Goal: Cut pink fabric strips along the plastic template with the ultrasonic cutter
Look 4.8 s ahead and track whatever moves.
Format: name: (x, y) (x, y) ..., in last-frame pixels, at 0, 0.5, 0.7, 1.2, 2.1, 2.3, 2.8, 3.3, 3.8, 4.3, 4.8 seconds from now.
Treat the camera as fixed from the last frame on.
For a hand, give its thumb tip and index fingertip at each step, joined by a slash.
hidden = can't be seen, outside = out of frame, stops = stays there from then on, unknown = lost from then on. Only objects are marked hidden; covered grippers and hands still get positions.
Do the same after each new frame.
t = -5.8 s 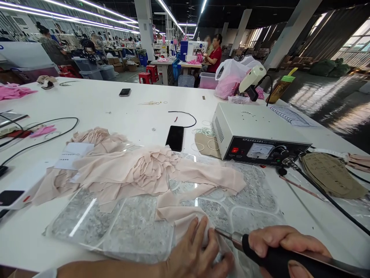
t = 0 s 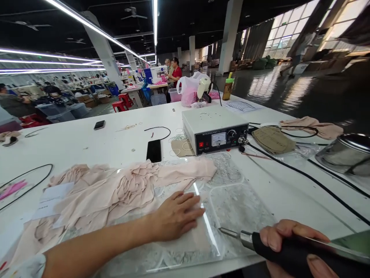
black handheld ultrasonic cutter: (306, 256) outside outside outside outside outside outside outside outside outside outside
pale pink fabric piece: (185, 238) (176, 243) (176, 239) (178, 237) (175, 238) (175, 238) (174, 239) (172, 238) stops
left hand: (197, 223)/(205, 212) (203, 233)/(204, 234) (204, 230)/(202, 233) (207, 228)/(204, 237) (205, 236)/(210, 239) (205, 236)/(208, 238) (206, 236)/(207, 239) (205, 237)/(206, 240) (206, 233)/(207, 238) stops
right hand: (308, 248)/(302, 239) (306, 269)/(295, 254) outside/(296, 256) outside/(291, 254) outside/(295, 264) outside/(296, 264) outside/(301, 272) outside/(290, 265) outside/(287, 261) (292, 273)/(282, 263) (287, 277)/(278, 268)

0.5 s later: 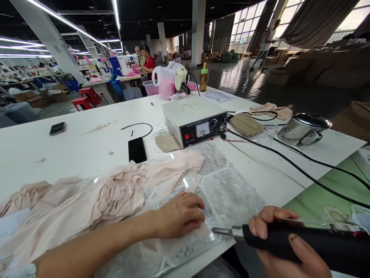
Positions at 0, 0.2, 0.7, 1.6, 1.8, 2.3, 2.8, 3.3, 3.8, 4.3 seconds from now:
black handheld ultrasonic cutter: (301, 240) (309, 247) (317, 251) (318, 259) (318, 258) (313, 256) (301, 250) (300, 250) (298, 251) (298, 254)
pale pink fabric piece: (176, 242) (176, 239) (177, 236) (175, 239) (175, 238) (173, 240) (171, 239) stops
right hand: (291, 229)/(281, 219) (300, 235)/(283, 222) (297, 238)/(280, 221) (302, 247)/(284, 229) (300, 246)/(284, 228) (310, 250)/(289, 234) (296, 245)/(282, 232) (292, 242)/(279, 229) (287, 239)/(277, 232) (283, 243)/(274, 238)

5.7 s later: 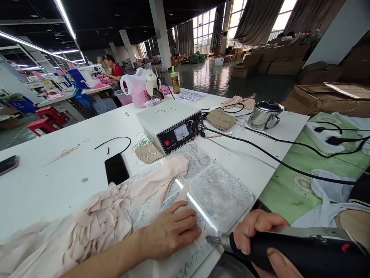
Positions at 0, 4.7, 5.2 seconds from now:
pale pink fabric piece: (169, 261) (182, 221) (182, 222)
left hand: (195, 232)/(199, 233) (189, 242)/(199, 237) (190, 248)/(200, 237)

